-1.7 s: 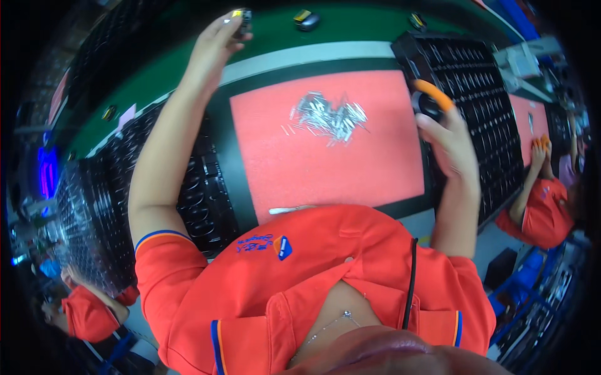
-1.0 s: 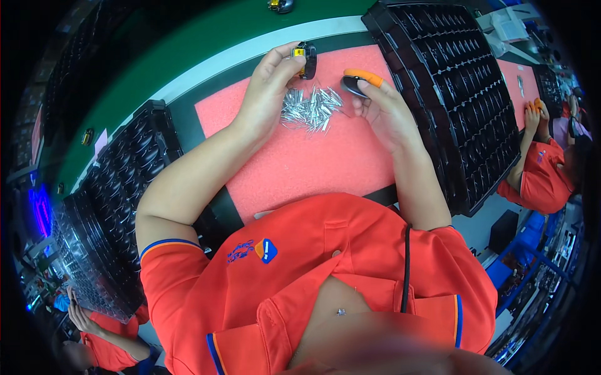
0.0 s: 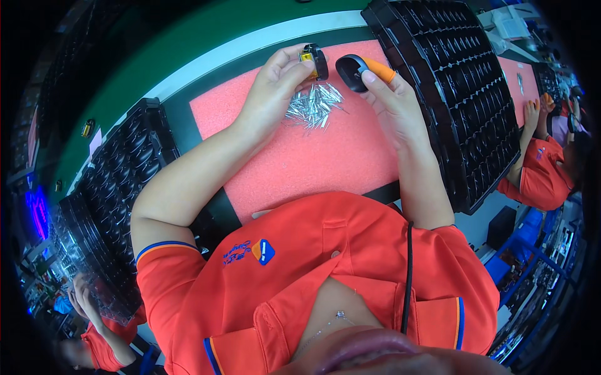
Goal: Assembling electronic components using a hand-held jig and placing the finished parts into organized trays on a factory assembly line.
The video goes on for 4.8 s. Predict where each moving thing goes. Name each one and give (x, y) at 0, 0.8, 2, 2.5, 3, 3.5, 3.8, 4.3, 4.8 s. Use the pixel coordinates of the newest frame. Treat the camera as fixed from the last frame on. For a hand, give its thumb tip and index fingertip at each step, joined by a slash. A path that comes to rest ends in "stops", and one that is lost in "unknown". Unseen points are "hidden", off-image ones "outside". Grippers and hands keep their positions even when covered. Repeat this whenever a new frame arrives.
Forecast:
black electronic module with yellow battery: (313, 63) (318, 64) (320, 65) (295, 45) (312, 56) (321, 70) (324, 69) (320, 67) (326, 69)
dark glossy oval case lid: (353, 73) (338, 56) (333, 61) (311, 41) (327, 65) (330, 80) stops
left hand: (307, 59)/(314, 49) (321, 66)/(320, 53) (319, 62)/(319, 48) (293, 36)/(300, 35) (318, 59)/(329, 50) (341, 94)/(339, 57) (343, 93)/(341, 57) (342, 93)/(339, 54) (337, 96)/(333, 61)
right hand: (366, 73)/(361, 62) (343, 71)/(353, 45) (343, 73)/(346, 54) (345, 90)/(340, 75) (366, 71)/(364, 60) (350, 83)/(351, 69) (349, 84)/(349, 68) (352, 86)/(351, 62) (346, 92)/(344, 69)

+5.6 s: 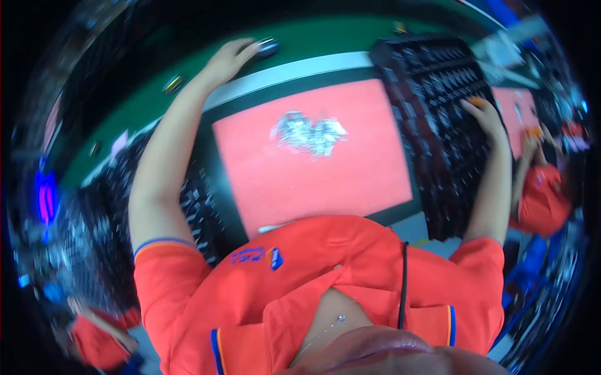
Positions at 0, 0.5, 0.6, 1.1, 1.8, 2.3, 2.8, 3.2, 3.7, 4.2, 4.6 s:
black electronic module with yellow battery: (257, 48) (387, 32) stops
dark glossy oval case lid: (268, 47) (363, 38) stops
black electronic module with yellow battery: (173, 84) (181, 69) (205, 58) (315, 100) (316, 101) (327, 99) (332, 101) (329, 103) (312, 79) (302, 81) (319, 103)
dark glossy oval case lid: hidden (464, 102) (429, 106) (344, 118) (351, 111) (351, 94) (346, 98) (339, 102) (323, 77) (294, 87) (320, 111)
left hand: (256, 48)/(247, 39) (192, 65)/(186, 60) (205, 53)/(205, 50) (333, 113)/(324, 83) (313, 93)/(324, 83) (325, 98)/(325, 89) (328, 102)/(330, 92) (327, 103)/(328, 89) (301, 75)/(307, 71) (291, 73)/(307, 77) (330, 116)/(328, 92)
right hand: (465, 103)/(469, 101) (452, 113)/(459, 95) (418, 120)/(425, 91) (332, 133)/(342, 101) (363, 109)/(358, 96) (355, 105)/(362, 83) (347, 107)/(357, 86) (343, 109)/(347, 94) (339, 116)/(339, 101) (334, 118)/(338, 110) (363, 106)/(362, 91)

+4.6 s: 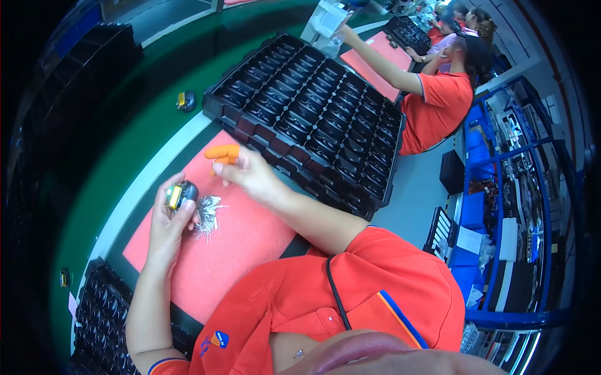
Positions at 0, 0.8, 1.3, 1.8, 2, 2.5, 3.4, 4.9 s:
black electronic module with yellow battery: (176, 196) (167, 209) (166, 210) (162, 210) (163, 211) (179, 200) (123, 167) (123, 167)
dark glossy oval case lid: (189, 193) (172, 214) (170, 215) (167, 216) (168, 216) (189, 199) (128, 172) (128, 172)
black electronic module with yellow battery: (65, 278) (65, 278) (65, 278) (65, 278) (65, 278) (65, 278) hidden (138, 227)
left hand: (192, 198)/(183, 175) (204, 200)/(193, 171) (203, 200)/(193, 172) (204, 202)/(191, 169) (205, 202)/(191, 169) (205, 200)/(186, 173) (85, 197)/(69, 186) (181, 183)/(176, 164)
right hand: (215, 167)/(209, 153) (206, 191)/(201, 181) (206, 189)/(199, 177) (207, 192)/(198, 176) (207, 197)/(197, 179) (217, 187)/(209, 163) (311, 96)/(319, 89) (213, 172)/(203, 173)

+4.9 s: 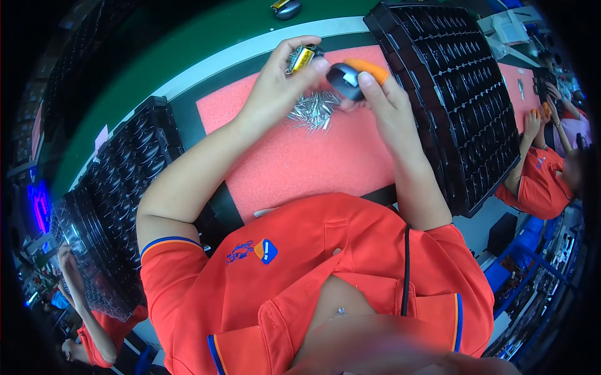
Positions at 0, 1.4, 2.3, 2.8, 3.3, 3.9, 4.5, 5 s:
black electronic module with yellow battery: (302, 60) (322, 65) (278, 51) (311, 62) (321, 69) (321, 70) (321, 70) (318, 78)
dark glossy oval case lid: (346, 81) (344, 59) (292, 47) (326, 67) (331, 77) (330, 80) (331, 79) (330, 85)
left hand: (320, 64)/(320, 44) (320, 64)/(318, 51) (276, 35)/(296, 39) (330, 80)/(325, 42) (340, 93)/(336, 54) (341, 94)/(338, 54) (342, 95)/(338, 58) (340, 101)/(335, 69)
right hand: (362, 76)/(344, 70) (343, 73)/(357, 50) (318, 86)/(329, 67) (330, 87)/(333, 72) (357, 77)/(358, 62) (347, 83)/(349, 70) (352, 85)/(353, 65) (342, 97)/(344, 74)

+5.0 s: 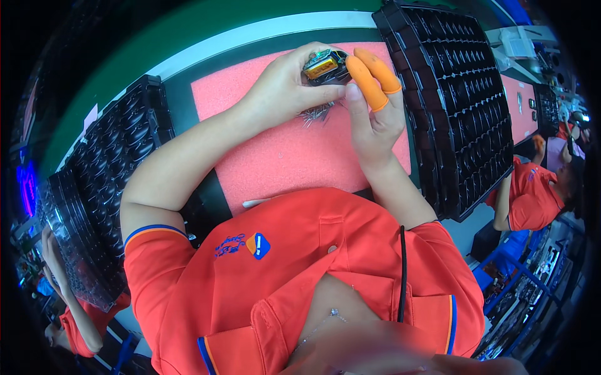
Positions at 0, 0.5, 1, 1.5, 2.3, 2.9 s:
black electronic module with yellow battery: (323, 67) (311, 44) outside outside stops
dark glossy oval case lid: (333, 76) (324, 51) outside outside stops
left hand: (343, 92)/(340, 59) (332, 68)/(317, 35) (253, 1)/outside (553, 230)/(553, 216) (515, 357)/(534, 335) unknown
right hand: (346, 88)/(350, 65) (393, 65)/(401, 46) (353, 72)/(357, 54) (369, 73)/(367, 62) (374, 72)/(372, 59) (341, 75)/(337, 63)

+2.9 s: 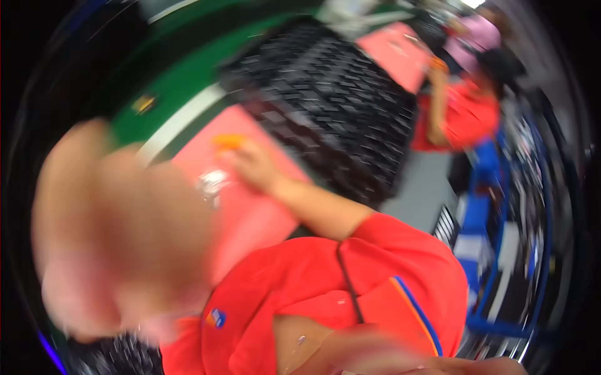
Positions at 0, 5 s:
right hand: (224, 156)/(217, 146) (222, 170)/(215, 157)

